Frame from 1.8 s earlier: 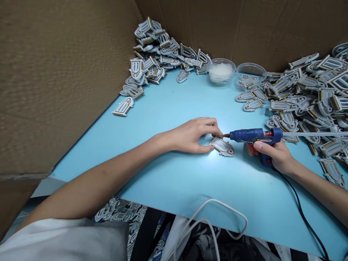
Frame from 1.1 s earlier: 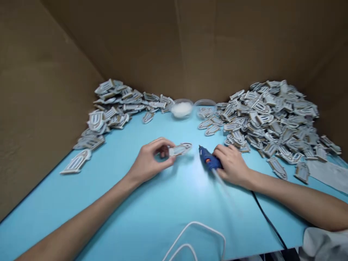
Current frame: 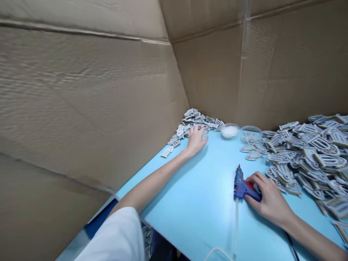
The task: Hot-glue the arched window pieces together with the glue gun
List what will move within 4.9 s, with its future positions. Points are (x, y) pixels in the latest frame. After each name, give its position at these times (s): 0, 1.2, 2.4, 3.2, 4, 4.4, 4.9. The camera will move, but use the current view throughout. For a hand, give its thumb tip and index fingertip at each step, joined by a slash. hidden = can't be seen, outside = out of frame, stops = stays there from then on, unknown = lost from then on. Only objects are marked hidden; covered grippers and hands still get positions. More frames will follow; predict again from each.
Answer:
blue hot glue gun: (243, 188) (216, 178) (216, 178) (216, 178) (216, 178) (230, 182) (231, 180)
white arched window piece: (204, 134) (217, 170) (218, 179) (218, 181) (219, 180) (222, 180) (224, 184)
left hand: (207, 137)/(208, 131) (206, 171)/(210, 173) (208, 180)/(216, 166) (208, 179)/(216, 167) (208, 179)/(218, 165) (210, 182)/(219, 171) (215, 187)/(218, 177)
right hand: (247, 194)/(245, 188) (224, 129)/(224, 129) (212, 187)/(213, 187) (215, 179)/(211, 181) (220, 177)/(217, 168) (241, 191)/(245, 191) (231, 186)/(237, 194)

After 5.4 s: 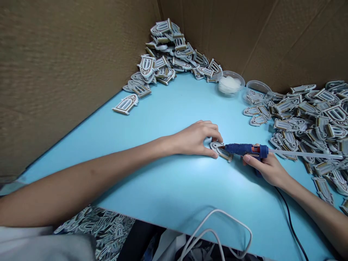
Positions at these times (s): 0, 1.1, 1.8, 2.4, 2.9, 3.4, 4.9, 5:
blue hot glue gun: (249, 152) (260, 150) (264, 153) (263, 156) stops
right hand: (241, 155)/(245, 165) (254, 155)/(244, 160) (258, 158)/(253, 165) (254, 162)/(261, 170) (258, 162)/(258, 169) (254, 162)/(257, 169) (258, 159)/(256, 169) (257, 160)/(256, 169)

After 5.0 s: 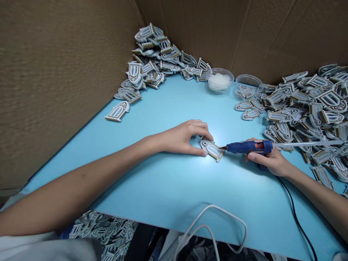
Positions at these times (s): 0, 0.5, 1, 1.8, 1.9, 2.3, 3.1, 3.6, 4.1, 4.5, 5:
blue hot glue gun: (252, 149) (252, 149) (251, 149) (251, 149) (251, 149) (251, 149) (251, 149) (252, 148) (255, 142) (260, 138) (249, 155)
white arched window piece: (212, 150) (212, 150) (212, 150) (212, 150) (212, 150) (213, 150) (213, 150) (213, 150) (214, 149) (213, 153) (218, 161)
left hand: (208, 155)/(212, 144) (208, 156)/(212, 144) (208, 155)/(212, 144) (209, 155)/(213, 145) (209, 155)/(213, 145) (209, 155)/(213, 144) (209, 155)/(212, 144) (209, 155)/(213, 145) (213, 160)/(207, 146) (206, 146)/(213, 143) (209, 158)/(220, 148)
right hand: (246, 153)/(250, 163) (246, 154)/(248, 162) (246, 154)/(249, 163) (245, 154)/(249, 163) (245, 154)/(249, 162) (245, 154)/(248, 162) (245, 153)/(248, 162) (245, 153)/(246, 161) (248, 145)/(245, 156) (255, 142)/(250, 154) (241, 161)/(252, 166)

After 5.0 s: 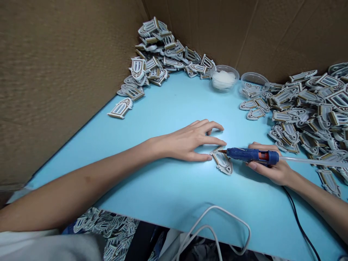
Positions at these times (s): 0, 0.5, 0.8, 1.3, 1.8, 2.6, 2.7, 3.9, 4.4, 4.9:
blue hot glue gun: (254, 156) (250, 154) (249, 154) (249, 155) (249, 155) (270, 137) (270, 137) (268, 137) (239, 153) (247, 167)
white arched window piece: (222, 162) (223, 158) (223, 158) (223, 158) (223, 158) (228, 148) (230, 143) (220, 138) (217, 137) (237, 145)
left hand: (212, 158)/(224, 148) (213, 160)/(218, 149) (213, 160)/(219, 149) (213, 161)/(219, 149) (214, 161)/(219, 149) (220, 153)/(222, 150) (216, 126)/(211, 135) (216, 146)/(222, 134) (215, 147)/(217, 133) (231, 153)/(223, 140)
right hand: (246, 162)/(257, 167) (241, 159)/(253, 166) (240, 160)/(252, 168) (240, 159)/(253, 170) (239, 160)/(252, 170) (267, 138)/(258, 149) (267, 138)/(257, 149) (267, 141)/(255, 152) (248, 158)/(246, 155) (258, 170)/(255, 156)

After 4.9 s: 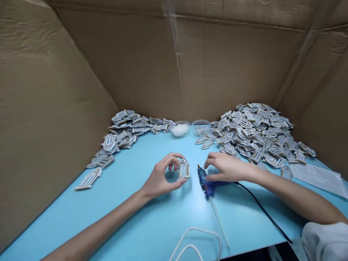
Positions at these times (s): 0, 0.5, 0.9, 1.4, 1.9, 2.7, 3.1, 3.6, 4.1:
white arched window piece: (184, 169) (234, 122) hidden hidden hidden hidden hidden hidden hidden
white arched window piece: (110, 143) (110, 143) (110, 143) (111, 145) (150, 148) (173, 167) (173, 173) (175, 175) (176, 176)
left hand: (185, 177)/(177, 170) (180, 157)/(177, 145) (133, 148)/(130, 140) (120, 148)/(118, 137) (151, 151)/(158, 147) (177, 172)/(181, 170) (177, 160)/(176, 155) (180, 183)/(181, 170) (178, 183)/(180, 166)
right hand: (207, 181)/(205, 172) (232, 122)/(229, 132) (186, 139)/(186, 140) (176, 132)/(179, 129) (178, 132)/(180, 129) (180, 123)/(177, 124) (175, 151)/(179, 148) (182, 172)/(177, 174) (182, 174)/(179, 177)

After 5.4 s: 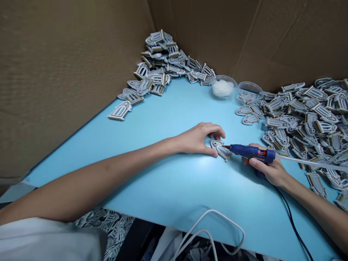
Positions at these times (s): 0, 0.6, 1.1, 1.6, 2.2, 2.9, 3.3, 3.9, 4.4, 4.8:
blue hot glue gun: (254, 154) (248, 150) (248, 151) (248, 151) (254, 153) (263, 149) (253, 151) (251, 152) stops
white arched window piece: (221, 150) (222, 151) (222, 152) (222, 152) (222, 152) (217, 151) (228, 154) stops
left hand: (220, 157)/(223, 141) (220, 159)/(224, 146) (220, 158)/(225, 146) (220, 159)/(224, 146) (221, 158)/(224, 146) (215, 150)/(225, 143) (218, 150)/(227, 143) stops
right hand: (246, 158)/(247, 165) (241, 154)/(248, 166) (241, 154)/(249, 166) (241, 154)/(250, 166) (249, 160)/(239, 161) (258, 155)/(250, 161) (247, 154)/(250, 167) (243, 156)/(246, 164) (243, 156)/(253, 167) (243, 156)/(253, 168)

